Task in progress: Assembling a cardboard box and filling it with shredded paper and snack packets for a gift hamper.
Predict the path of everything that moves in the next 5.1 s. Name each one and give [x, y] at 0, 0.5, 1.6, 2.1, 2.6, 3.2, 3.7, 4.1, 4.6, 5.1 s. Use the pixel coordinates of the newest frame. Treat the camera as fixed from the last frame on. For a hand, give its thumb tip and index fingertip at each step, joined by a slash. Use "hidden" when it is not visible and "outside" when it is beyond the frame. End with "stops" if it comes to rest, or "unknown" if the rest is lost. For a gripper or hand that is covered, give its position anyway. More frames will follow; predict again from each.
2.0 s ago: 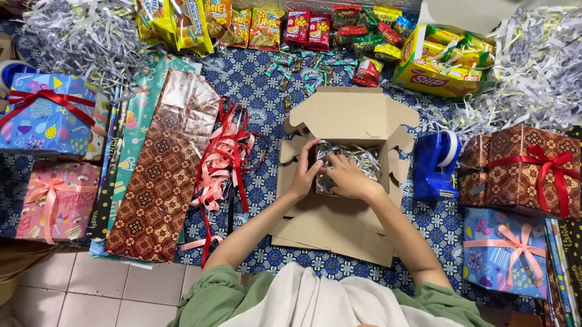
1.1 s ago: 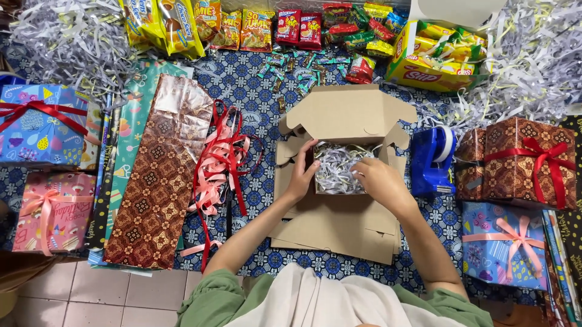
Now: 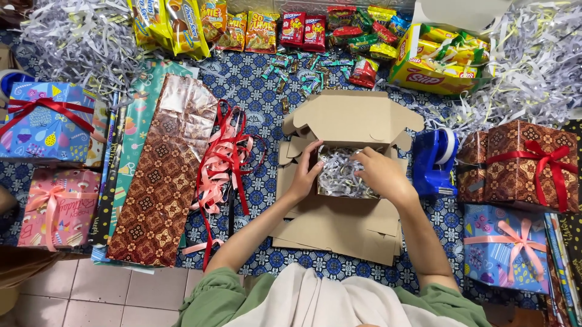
open cardboard box: [350, 166] [348, 166] [345, 159] [347, 154] [349, 157] [359, 168] stops
yellow So Yumie snack packet: [214, 17] [214, 17] [214, 17] [213, 12] outside [373, 157] [360, 175] [364, 184] [367, 184] [358, 165]
left hand: [322, 160]/[322, 140] [320, 159]/[321, 140] [235, 44]/[243, 37] [225, 47]/[226, 32] [246, 42]/[253, 37] [347, 191]/[362, 189] [353, 177]/[355, 157] [361, 191]/[354, 142] [366, 187]/[364, 167] [342, 155]/[344, 147]
right hand: [356, 175]/[356, 160] [338, 181]/[331, 163] [362, 188]/[363, 186] [362, 189]/[362, 188] [364, 189]/[363, 188] [377, 174]/[378, 158] [351, 189]/[365, 155] [359, 178]/[358, 166] [370, 160]/[372, 162] [359, 188]/[374, 159]

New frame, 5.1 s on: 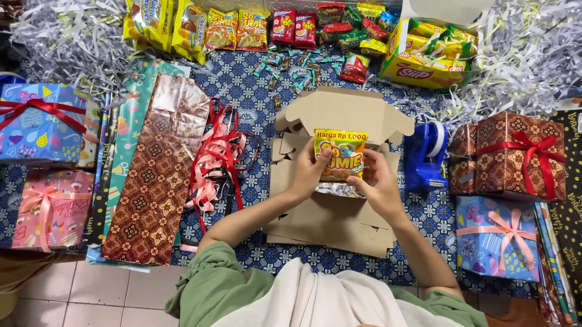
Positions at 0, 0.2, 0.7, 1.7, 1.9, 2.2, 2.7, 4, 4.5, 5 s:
open cardboard box: [344, 163] [344, 163] [344, 163] [344, 160] [346, 159] [342, 163] [338, 162] [327, 163] stops
yellow So Yumie snack packet: [340, 156] [339, 158] [352, 175] [360, 163] [357, 165] [352, 170] [344, 170] [331, 172] stops
red and green snack packet: [355, 68] [355, 68] [355, 68] [355, 68] [355, 68] [355, 68] [355, 68] [355, 68] [350, 54] [316, 147]
left hand: [329, 149]/[331, 141] [331, 151]/[332, 143] [357, 197]/[346, 143] [327, 157]/[331, 142] [323, 162]/[328, 152] [317, 166]/[324, 151] [313, 165]/[321, 152] [309, 160]/[309, 139] [309, 164]/[309, 140] [309, 158]/[309, 137]
right hand: [347, 181]/[361, 152] [348, 180]/[363, 149] [378, 161]/[378, 158] [350, 186]/[353, 151] [348, 187]/[350, 156] [342, 190]/[348, 161] [351, 192]/[347, 157] [336, 107]/[336, 97] [359, 62]/[359, 43] [328, 145]/[323, 125]

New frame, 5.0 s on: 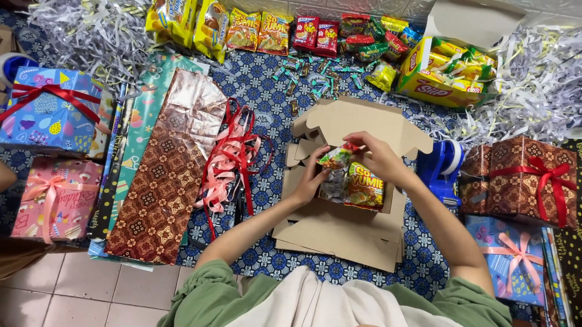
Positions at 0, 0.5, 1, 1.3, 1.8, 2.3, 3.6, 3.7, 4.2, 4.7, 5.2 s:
open cardboard box: [355, 175] [355, 175] [354, 173] [355, 174] [356, 173] [355, 173] [354, 174] [356, 176] [346, 170] stops
red and green snack packet: [337, 157] [341, 160] [335, 161] [337, 161] [336, 160] [352, 150] [339, 157] stops
red Biskuat biscuit packet: [326, 38] [326, 38] [326, 38] [326, 38] [326, 38] [326, 38] [326, 38] [326, 38] [320, 31] stops
left hand: [330, 168]/[330, 147] [328, 168]/[329, 146] [328, 168]/[329, 145] [328, 168]/[328, 145] [328, 168]/[327, 144] [329, 167]/[328, 145] [317, 158]/[336, 145] stops
right hand: [350, 157]/[347, 136] [351, 158]/[351, 149] [339, 156]/[342, 153] [342, 155]/[345, 153] [344, 158]/[347, 157] [362, 157]/[367, 141] [336, 161]/[341, 153] [335, 123]/[345, 118] [302, 54]/[300, 32] [304, 29]/[305, 29] [303, 43]/[297, 31]

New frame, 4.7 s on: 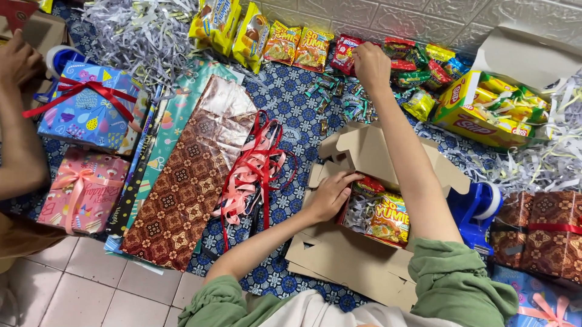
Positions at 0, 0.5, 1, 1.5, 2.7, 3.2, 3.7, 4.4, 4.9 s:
open cardboard box: [379, 205] [381, 206] [387, 211] stops
red Biskuat biscuit packet: [366, 55] [369, 57] [359, 194] [362, 218] [367, 228] [365, 225] [361, 223] [357, 221] [357, 221]
yellow and green Siip packet: hidden hidden hidden hidden hidden hidden hidden [500, 88] [525, 74]
left hand: [350, 189]/[359, 176] [351, 189]/[359, 176] [352, 193]/[359, 178] [354, 193]/[369, 180] [365, 208]/[368, 183] stops
right hand: [356, 54]/[357, 54] [351, 66]/[346, 54] [378, 189]/[362, 191] [369, 230]/[362, 214] [373, 224]/[371, 221] [378, 213]/[377, 194] [368, 229]/[368, 220] [503, 98]/[506, 87] [537, 77]/[539, 73]

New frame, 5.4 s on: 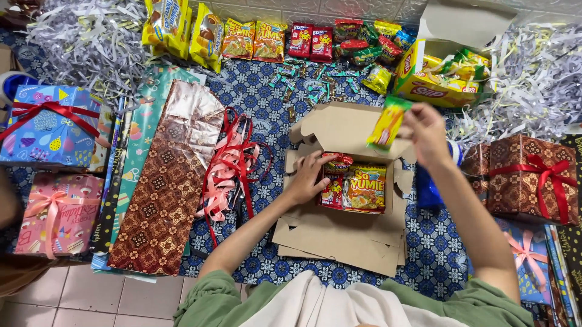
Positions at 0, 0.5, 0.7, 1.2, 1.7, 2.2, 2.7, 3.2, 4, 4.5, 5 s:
yellow and green Siip packet: [388, 124] [345, 190] stops
handful of small teal candies: [319, 91] [319, 91] [319, 91] [319, 91] [319, 91] [310, 88] [317, 76] [336, 69] [361, 204] stops
right hand: [405, 112]/[408, 110] [348, 182]/[346, 176] [340, 204]/[335, 184] [341, 200]/[339, 175] [321, 87]/[331, 67] [306, 89]/[308, 86] [313, 79]/[317, 70] [334, 72]/[328, 67] [370, 202]/[358, 188] [369, 205]/[368, 196] [372, 211]/[375, 205]

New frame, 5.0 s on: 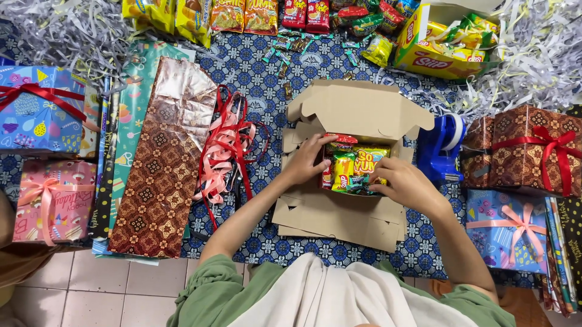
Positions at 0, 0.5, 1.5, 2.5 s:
right hand: [373, 188]/[376, 182] [382, 184]/[381, 183] [382, 189]/[388, 181] [381, 184]/[385, 178]

